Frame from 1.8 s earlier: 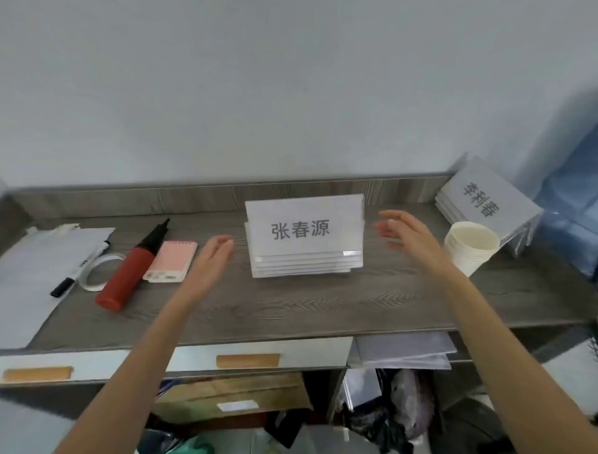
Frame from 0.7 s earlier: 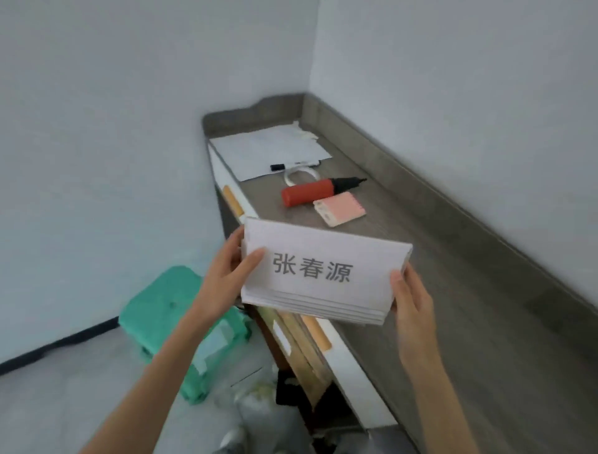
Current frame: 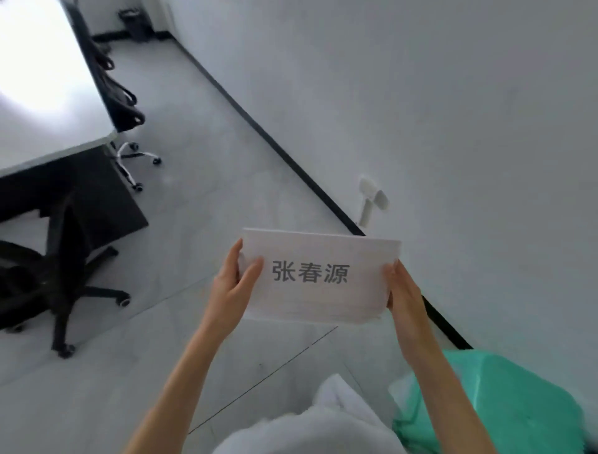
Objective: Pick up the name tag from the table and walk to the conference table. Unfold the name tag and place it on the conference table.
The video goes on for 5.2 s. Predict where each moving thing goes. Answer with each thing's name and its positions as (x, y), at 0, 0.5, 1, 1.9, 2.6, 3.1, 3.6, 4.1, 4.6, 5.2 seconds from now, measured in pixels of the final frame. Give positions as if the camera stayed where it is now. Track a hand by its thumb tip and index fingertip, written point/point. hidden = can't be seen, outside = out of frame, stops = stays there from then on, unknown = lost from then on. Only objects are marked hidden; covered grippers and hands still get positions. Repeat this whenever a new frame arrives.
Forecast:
white name tag 张春源: (318, 271) (210, 147) (124, 101) (31, 80) (27, 79) outside outside outside outside outside
left hand: (260, 258)/(250, 239) (169, 142)/(166, 147) (90, 99)/(86, 105) (4, 75)/outside (4, 83)/outside outside outside outside outside outside
right hand: (382, 261)/(375, 248) (242, 117)/(239, 123) (142, 71)/(142, 82) (45, 69)/(44, 62) (41, 66)/(27, 59) outside outside outside outside outside

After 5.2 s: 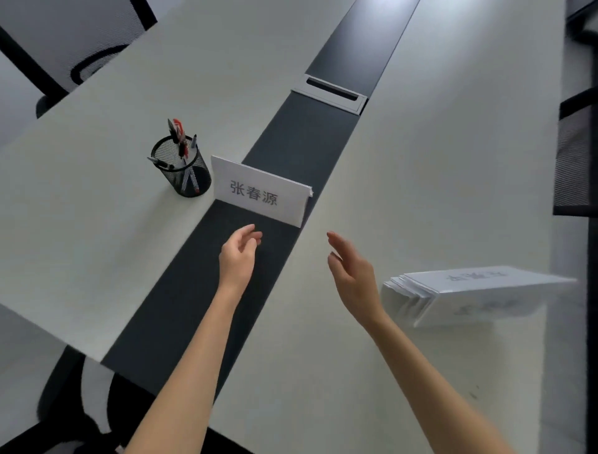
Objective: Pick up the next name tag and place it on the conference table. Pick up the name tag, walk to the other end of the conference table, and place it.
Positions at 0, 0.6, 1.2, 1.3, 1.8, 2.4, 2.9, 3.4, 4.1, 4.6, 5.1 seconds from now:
white name tag 左亮平: (486, 298) (476, 302) (493, 301) (490, 287) (489, 246) (524, 130) (459, 130) (449, 132) (391, 99) stops
left hand: (254, 239)/(255, 224) (444, 333)/(428, 310) (500, 349)/(460, 326) (504, 339)/(461, 313) (483, 276)/(444, 265) (557, 161)/(512, 147) (474, 134)/(428, 138) (461, 146)/(454, 147) (416, 118)/(389, 116) (435, 138)/(420, 137) (455, 278)/(420, 284)
right hand: (331, 254)/(326, 231) (551, 328)/(563, 296) (558, 310)/(540, 263) (550, 292)/(532, 246) (537, 221)/(522, 187) (569, 89)/(532, 68) (495, 115)/(465, 99) (486, 129)/(464, 112) (420, 94)/(399, 82) (464, 147)/(444, 146) (503, 229)/(468, 186)

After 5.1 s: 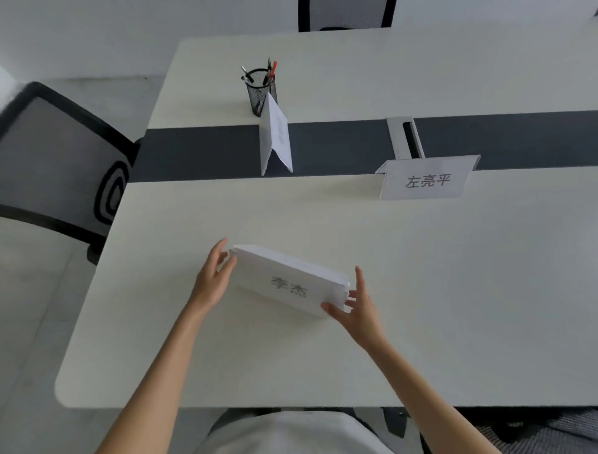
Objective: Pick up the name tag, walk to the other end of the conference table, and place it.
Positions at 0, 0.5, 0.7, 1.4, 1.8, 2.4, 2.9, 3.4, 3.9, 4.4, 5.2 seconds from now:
white name tag 李杰: (289, 283) (272, 317) (275, 389) outside outside outside outside outside outside outside outside
left hand: (237, 257)/(228, 240) (243, 278)/(249, 263) (255, 332)/(270, 309) outside outside outside outside outside outside outside outside
right hand: (322, 306)/(356, 265) (302, 342)/(322, 326) (301, 437)/(330, 422) outside outside outside outside outside outside outside outside

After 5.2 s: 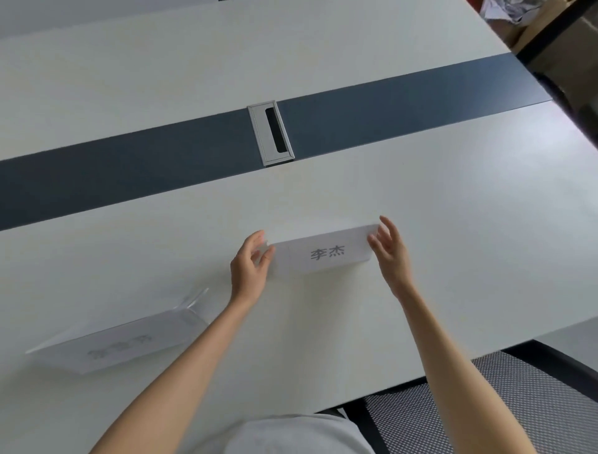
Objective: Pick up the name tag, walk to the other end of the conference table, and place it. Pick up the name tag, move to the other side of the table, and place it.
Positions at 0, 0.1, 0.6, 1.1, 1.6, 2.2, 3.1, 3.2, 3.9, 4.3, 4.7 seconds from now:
white name tag 李杰: (323, 251) (323, 251) (329, 197) (332, 163) (333, 157) stops
white name tag 余世芬: (120, 342) (120, 342) (120, 342) (120, 342) (120, 342) (120, 342) outside outside outside outside outside
left hand: (271, 248)/(265, 236) (268, 264)/(262, 251) (292, 233)/(276, 209) (303, 196)/(286, 174) (244, 196)/(257, 187) (14, 347)/(17, 331) outside outside outside outside outside
right hand: (370, 238)/(377, 219) (375, 251)/(377, 233) (373, 205)/(367, 184) (374, 181)/(369, 154) (324, 240)/(313, 218) (166, 318)/(169, 297) outside outside outside outside outside

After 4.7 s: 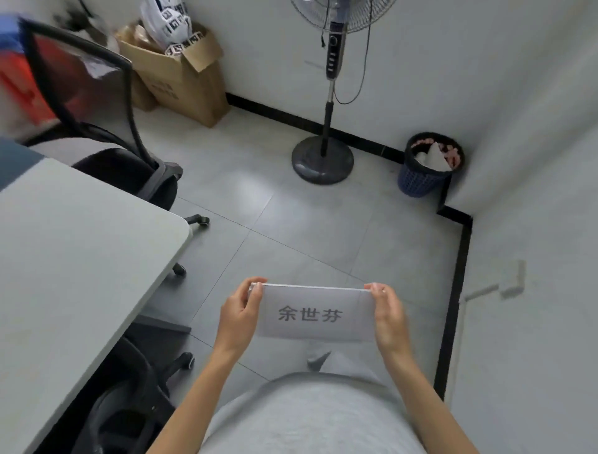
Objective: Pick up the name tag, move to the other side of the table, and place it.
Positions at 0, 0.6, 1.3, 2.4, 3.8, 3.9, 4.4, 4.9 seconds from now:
white name tag 余世芬: (313, 313) (168, 174) (68, 193) outside outside outside outside outside
left hand: (260, 285)/(272, 284) (110, 186)/(122, 186) (49, 209)/(43, 223) outside outside outside outside outside
right hand: (374, 281)/(363, 289) (184, 129)/(184, 141) (26, 163)/(35, 178) outside outside outside outside outside

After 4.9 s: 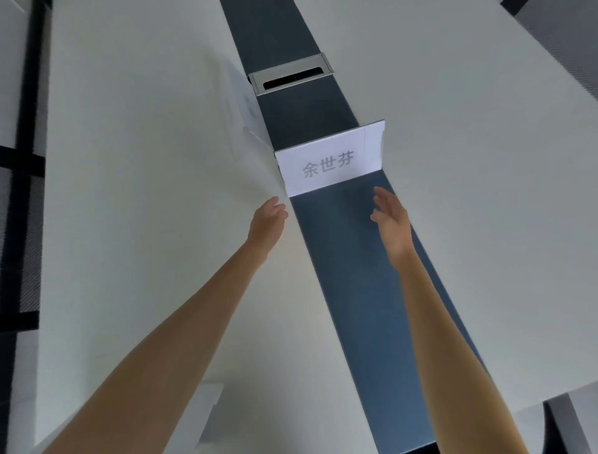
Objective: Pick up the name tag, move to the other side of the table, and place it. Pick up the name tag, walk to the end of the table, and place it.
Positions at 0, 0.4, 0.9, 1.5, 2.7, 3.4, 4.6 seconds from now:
second white name tag 张春源: (194, 412) (194, 412) (184, 401) outside outside outside outside
left hand: (285, 210)/(280, 198) (121, 349)/(147, 336) outside/(57, 428) outside unknown
right hand: (376, 218)/(373, 188) (263, 386)/(244, 377) outside/(163, 429) outside unknown

